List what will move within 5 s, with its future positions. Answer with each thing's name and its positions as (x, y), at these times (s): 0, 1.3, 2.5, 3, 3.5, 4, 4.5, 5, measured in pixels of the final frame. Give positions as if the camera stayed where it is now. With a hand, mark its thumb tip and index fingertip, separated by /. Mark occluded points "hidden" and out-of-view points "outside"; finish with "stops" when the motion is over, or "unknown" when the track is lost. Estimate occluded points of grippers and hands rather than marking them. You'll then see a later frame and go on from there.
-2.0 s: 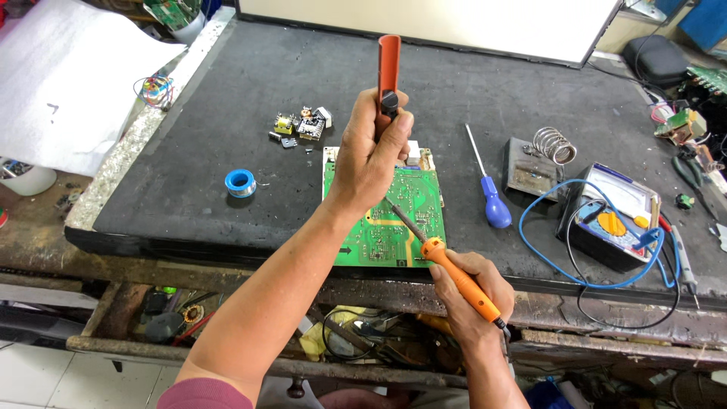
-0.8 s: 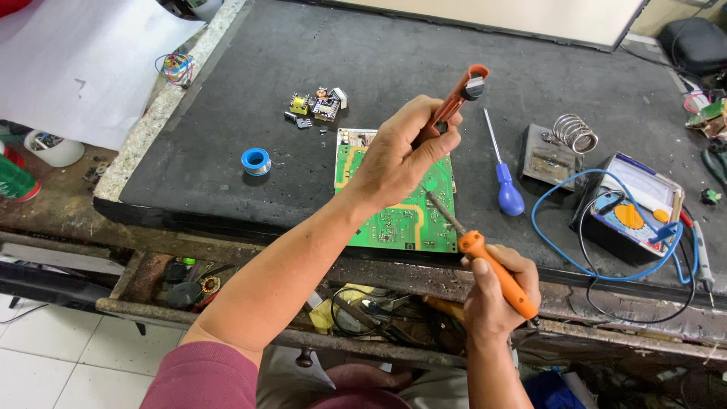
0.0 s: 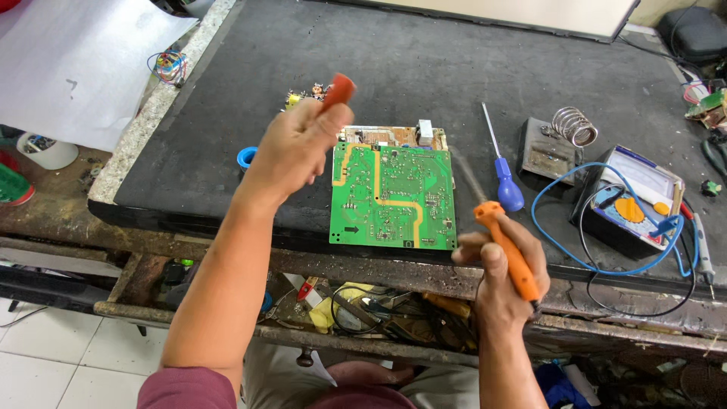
red desoldering pump: (320, 116) (351, 189) (337, 182) (347, 181) (348, 174) (350, 176) (350, 176) (334, 176)
orange soldering iron: (498, 231) (494, 254) (489, 252) (475, 247) (473, 252) (468, 253) stops
green circuit board: (393, 194) (423, 203) (401, 173) stops
left hand: (342, 115)/(340, 133) (363, 212)/(355, 194) (357, 204)/(339, 184) (365, 208)/(345, 183) (370, 205)/(347, 184) (371, 204)/(349, 184) (370, 203)/(347, 186) (357, 199)/(337, 181)
right hand: (489, 250)/(499, 223) (444, 277)/(479, 255) (486, 271)/(499, 252) (476, 261)/(489, 250) (466, 270)/(484, 256) (459, 274)/(478, 257) stops

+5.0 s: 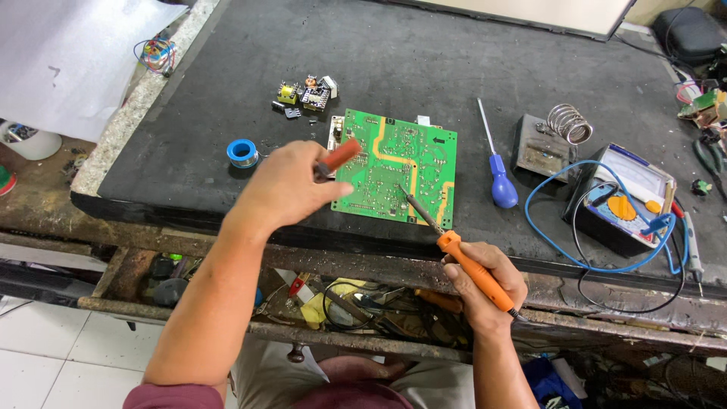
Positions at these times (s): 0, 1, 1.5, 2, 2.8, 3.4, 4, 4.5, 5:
red desoldering pump: (324, 167) (358, 183) (355, 225) (353, 184) (357, 187) (360, 187) stops
orange soldering iron: (458, 251) (483, 233) (460, 223) (480, 251) (460, 247) stops
blue solder wire spool: (242, 153) (374, 181) (380, 237) (366, 178) (366, 187) (367, 189) stops
left hand: (348, 191)/(327, 173) (375, 203)/(385, 166) (388, 257)/(388, 232) (369, 197)/(369, 166) (363, 206)/(369, 170) (365, 208)/(369, 173) stops
right hand: (447, 273)/(467, 253) (473, 263)/(486, 236) (436, 239)/(457, 229) (485, 269)/(497, 255) (460, 264)/(478, 256) (457, 269)/(476, 257) (449, 274)/(466, 261) (454, 267)/(472, 256) (453, 268)/(473, 256)

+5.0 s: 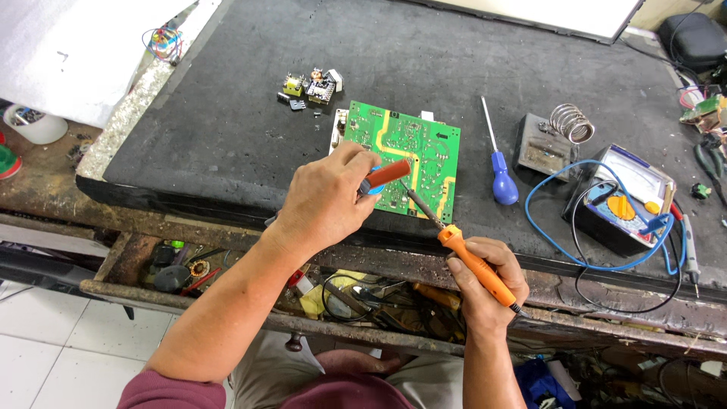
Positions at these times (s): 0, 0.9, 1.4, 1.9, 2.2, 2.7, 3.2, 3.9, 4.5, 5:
red desoldering pump: (369, 182) (310, 138) (239, 117) (282, 99) (335, 90) (403, 89) (402, 87) (398, 92) (401, 95) (404, 95)
orange soldering iron: (458, 245) (441, 252) (441, 254) (445, 254) (449, 254) (451, 252) stops
blue solder wire spool: (374, 183) (320, 142) (270, 145) stops
left hand: (372, 200)/(376, 170) (328, 162)/(319, 138) (278, 117)/(237, 125) (297, 105)/(289, 94) (362, 104)/(357, 92) (426, 108)/(424, 90) (424, 106)/(424, 92) (419, 109)/(419, 95) (422, 114)/(422, 98) (425, 115)/(427, 97)
right hand: (454, 263)/(474, 252) (432, 271)/(449, 259) (431, 272)/(452, 260) (435, 272)/(456, 259) (441, 277)/(461, 260) (447, 270)/(461, 255) (445, 272)/(465, 263) (447, 272)/(463, 256) stops

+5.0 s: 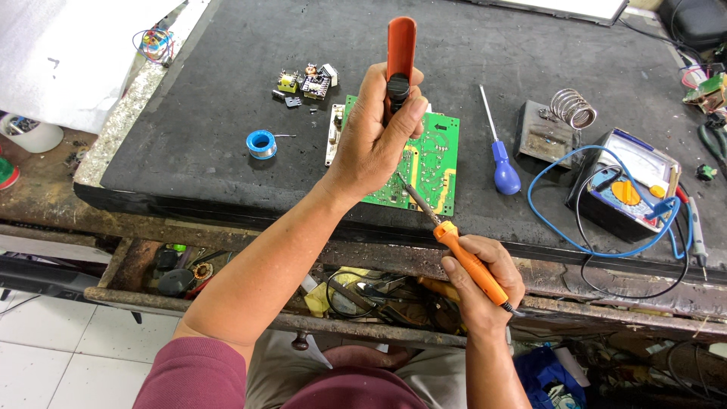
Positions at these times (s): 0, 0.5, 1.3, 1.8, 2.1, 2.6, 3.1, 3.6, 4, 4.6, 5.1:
red desoldering pump: (398, 87) (403, 89) (396, 74) (402, 77) (447, 119) (348, 205) (324, 157) (320, 111) (390, 86) (401, 84) (448, 138)
orange soldering iron: (454, 242) (444, 247) (438, 250) (441, 250) (483, 272) (483, 247) (465, 235) (463, 237) (463, 236) (463, 235) (515, 254)
left hand: (420, 107)/(421, 88) (423, 110)/(424, 91) (414, 89)/(417, 80) (422, 93)/(422, 87) (457, 149)/(463, 142) (352, 203)/(363, 241) (337, 173)/(329, 154) (349, 132)/(349, 115) (411, 105)/(411, 94) (423, 101)/(421, 93) (461, 171)/(468, 148)
right hand: (447, 265)/(462, 249) (433, 266)/(450, 252) (426, 270)/(447, 256) (429, 269)/(448, 255) (472, 296)/(494, 285) (482, 267)/(495, 252) (462, 254)/(479, 242) (458, 256)/(477, 241) (459, 257)/(474, 240) (461, 258)/(474, 241) (515, 280)/(533, 265)

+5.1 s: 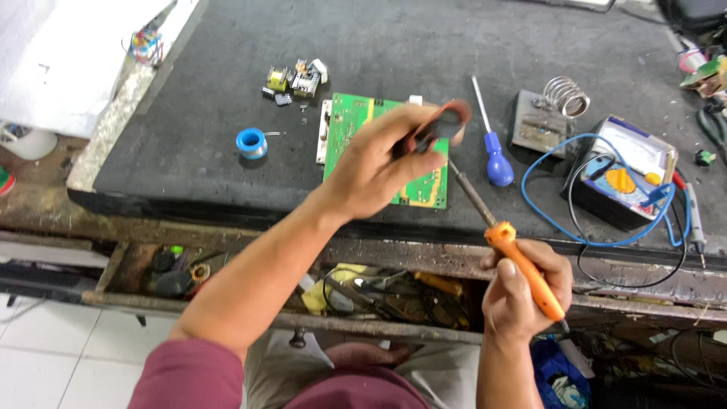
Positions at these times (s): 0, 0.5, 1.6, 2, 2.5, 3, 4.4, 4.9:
red desoldering pump: (432, 130) (292, 174) (323, 175) (324, 177) (304, 94) (360, 80) (287, 170) (324, 182)
orange soldering iron: (508, 245) (461, 234) (434, 240) (437, 239) (441, 236) (442, 235) (461, 231) (457, 228)
left hand: (445, 163)/(453, 140) (292, 169)/(315, 176) (335, 202)/(327, 164) (335, 204)/(328, 166) (331, 117)/(328, 107) (377, 96)/(382, 90) (300, 177)/(303, 171) (329, 202)/(321, 168)
right hand: (508, 272)/(526, 257) (459, 251)/(476, 238) (423, 253)/(441, 243) (429, 251)/(447, 241) (432, 259)/(447, 238) (434, 258)/(451, 238) (462, 248)/(476, 233) (456, 243)/(470, 231)

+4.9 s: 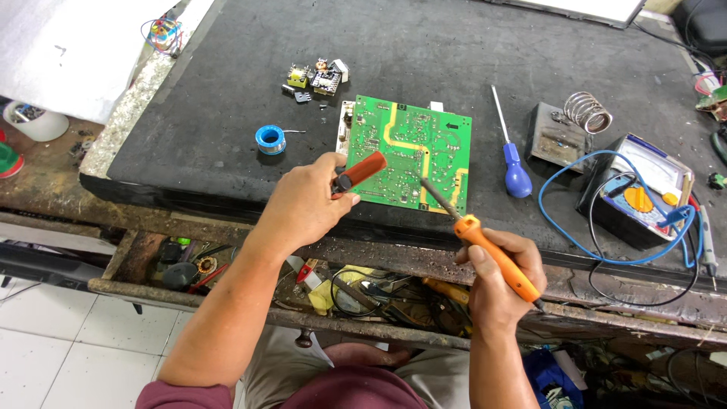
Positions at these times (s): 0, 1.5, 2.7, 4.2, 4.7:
red desoldering pump: (344, 182) (367, 165) (374, 168) (378, 170) (379, 171)
orange soldering iron: (476, 236) (460, 236) (441, 245) (453, 238) (453, 239)
blue solder wire spool: (270, 140) (370, 151) (373, 155) (378, 156) (381, 157)
left hand: (349, 203)/(341, 167) (362, 177)/(375, 146) (364, 178)/(379, 147) (367, 182)/(384, 151) (370, 183)/(385, 152)
right hand: (474, 251)/(489, 240) (458, 254)/(476, 240) (431, 261)/(446, 246) (442, 258)/(460, 242) (444, 259)/(461, 243)

